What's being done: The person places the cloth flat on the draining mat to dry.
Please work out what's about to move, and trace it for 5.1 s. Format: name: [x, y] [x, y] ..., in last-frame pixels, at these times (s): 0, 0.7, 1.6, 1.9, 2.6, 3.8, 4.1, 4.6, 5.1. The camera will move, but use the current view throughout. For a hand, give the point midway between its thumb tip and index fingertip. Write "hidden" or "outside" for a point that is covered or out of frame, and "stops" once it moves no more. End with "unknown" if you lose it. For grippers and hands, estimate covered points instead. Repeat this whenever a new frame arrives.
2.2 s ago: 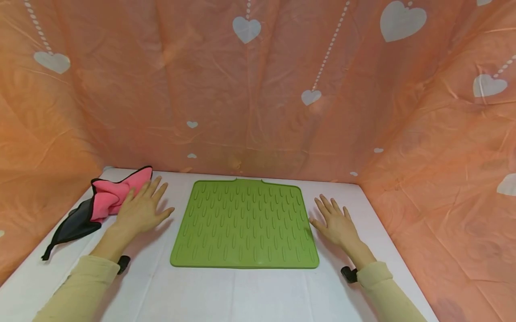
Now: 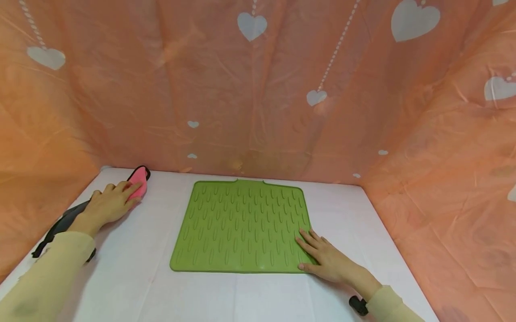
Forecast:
pink cloth with black trim: [102, 206] [110, 207] [175, 204] [209, 207] [234, 228] [235, 228] [235, 228] [235, 229] [238, 223]
left hand: [138, 190] [137, 187] [197, 180] [228, 189] [256, 225] [222, 209] [225, 207] [224, 210] [224, 200]

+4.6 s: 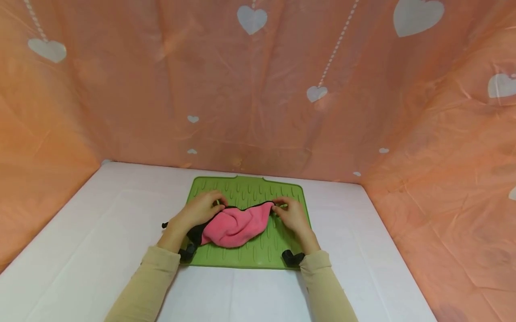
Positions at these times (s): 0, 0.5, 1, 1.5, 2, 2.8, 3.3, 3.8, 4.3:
pink cloth with black trim: [233, 225] [236, 220] [236, 213] [243, 211] stops
left hand: [223, 207] [222, 197] [220, 183] [220, 179] [215, 181] [218, 188] [221, 190] [219, 219] [215, 236]
right hand: [269, 205] [275, 201] [281, 190] [286, 183] [279, 185] [274, 187] [279, 190] [274, 217] [264, 226]

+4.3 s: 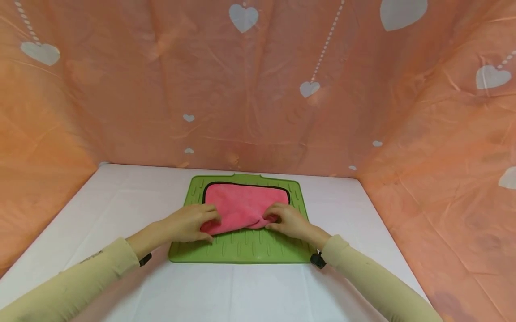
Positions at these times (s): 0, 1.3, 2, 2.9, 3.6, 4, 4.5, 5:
pink cloth with black trim: [242, 207] [234, 196] [234, 195] [238, 195] [237, 195] [237, 194] [241, 204] [238, 204]
left hand: [214, 234] [207, 188] [206, 189] [206, 206] [204, 204] [203, 198] [203, 211] [201, 221]
right hand: [261, 223] [258, 190] [255, 189] [251, 206] [252, 204] [257, 199] [272, 197] [271, 201]

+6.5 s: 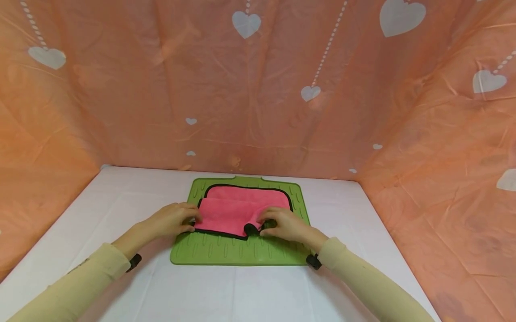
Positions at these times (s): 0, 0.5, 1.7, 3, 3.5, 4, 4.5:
pink cloth with black trim: [240, 210] [240, 210] [243, 212] [246, 223] stops
left hand: [195, 227] [195, 228] [190, 234] [193, 263] [195, 259] [197, 211] [201, 193]
right hand: [255, 230] [253, 230] [280, 229] [289, 260] [289, 257] [290, 216] [285, 193]

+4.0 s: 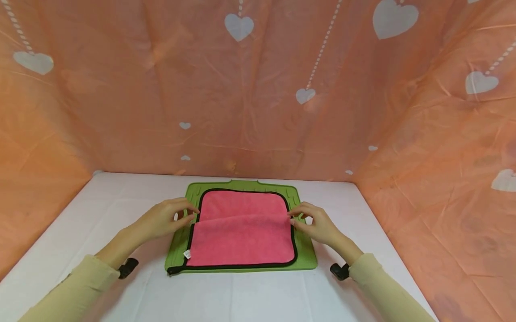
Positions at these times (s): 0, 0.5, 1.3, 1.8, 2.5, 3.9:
left hand: [192, 217] [196, 198] [204, 205] [203, 199] [201, 194] [229, 237]
right hand: [286, 219] [282, 196] [278, 203] [280, 194] [276, 192] [253, 229]

